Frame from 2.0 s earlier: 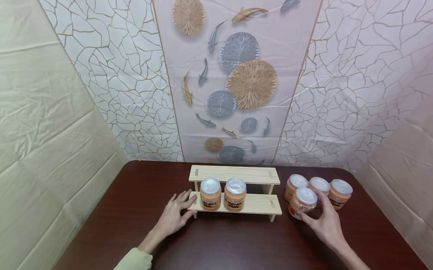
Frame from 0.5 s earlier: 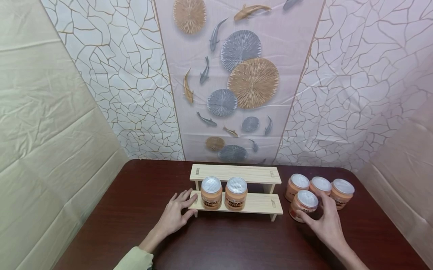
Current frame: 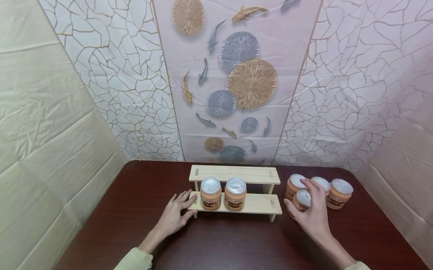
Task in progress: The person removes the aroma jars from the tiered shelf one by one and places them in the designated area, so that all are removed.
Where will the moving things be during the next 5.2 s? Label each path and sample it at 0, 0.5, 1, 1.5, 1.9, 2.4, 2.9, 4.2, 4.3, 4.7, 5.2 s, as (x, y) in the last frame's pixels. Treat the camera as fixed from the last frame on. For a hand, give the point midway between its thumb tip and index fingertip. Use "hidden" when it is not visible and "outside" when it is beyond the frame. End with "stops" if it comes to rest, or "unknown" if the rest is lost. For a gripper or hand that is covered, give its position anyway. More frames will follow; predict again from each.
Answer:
orange aroma jar with silver lid: (235, 194) (235, 194) (235, 194) (235, 195) (235, 194) (236, 193) (242, 191) (269, 185) (272, 184) (279, 183) (293, 181)
right hand: (297, 189) (261, 196) (246, 192) (242, 192) (241, 191) (241, 190) (247, 188) (275, 182) (278, 181) (285, 179) (299, 178)

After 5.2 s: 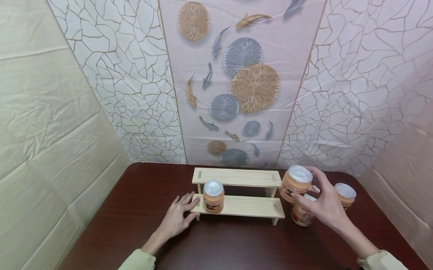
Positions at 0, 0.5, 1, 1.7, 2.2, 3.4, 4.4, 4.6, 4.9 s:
orange aroma jar with silver lid: (296, 184) (312, 184) (324, 186) (337, 192) (338, 197) (333, 206) (329, 213) stops
right hand: (302, 181) (318, 182) (331, 184) (345, 189) (346, 194) (339, 204) (335, 210) stops

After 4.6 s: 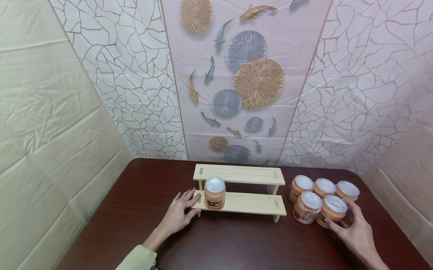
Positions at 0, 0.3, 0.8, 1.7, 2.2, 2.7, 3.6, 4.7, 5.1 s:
right hand: (337, 209) (337, 209) (340, 196) (259, 190) (241, 192) (230, 192) (220, 189) stops

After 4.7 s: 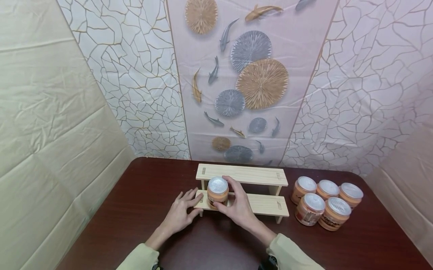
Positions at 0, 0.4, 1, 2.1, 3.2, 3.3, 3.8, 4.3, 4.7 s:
orange aroma jar with silver lid: (218, 193) (220, 192) (229, 190) (258, 184) (299, 183) (302, 183) (323, 182) (343, 184) (356, 188)
right hand: (222, 189) (225, 188) (233, 186) (263, 180) (304, 179) (308, 179) (329, 179) (348, 181) (361, 183)

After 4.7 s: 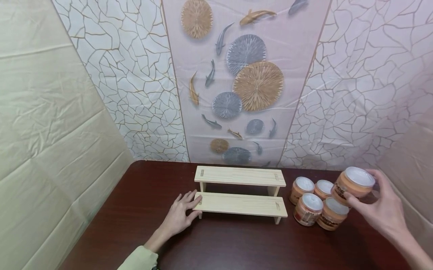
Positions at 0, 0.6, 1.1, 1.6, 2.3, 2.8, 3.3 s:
orange aroma jar with silver lid: (353, 187) (368, 190) (373, 198) (370, 205) (366, 209) (363, 210) hidden
right hand: (357, 182) (375, 186) (380, 194) (377, 201) (372, 206) (370, 207) unknown

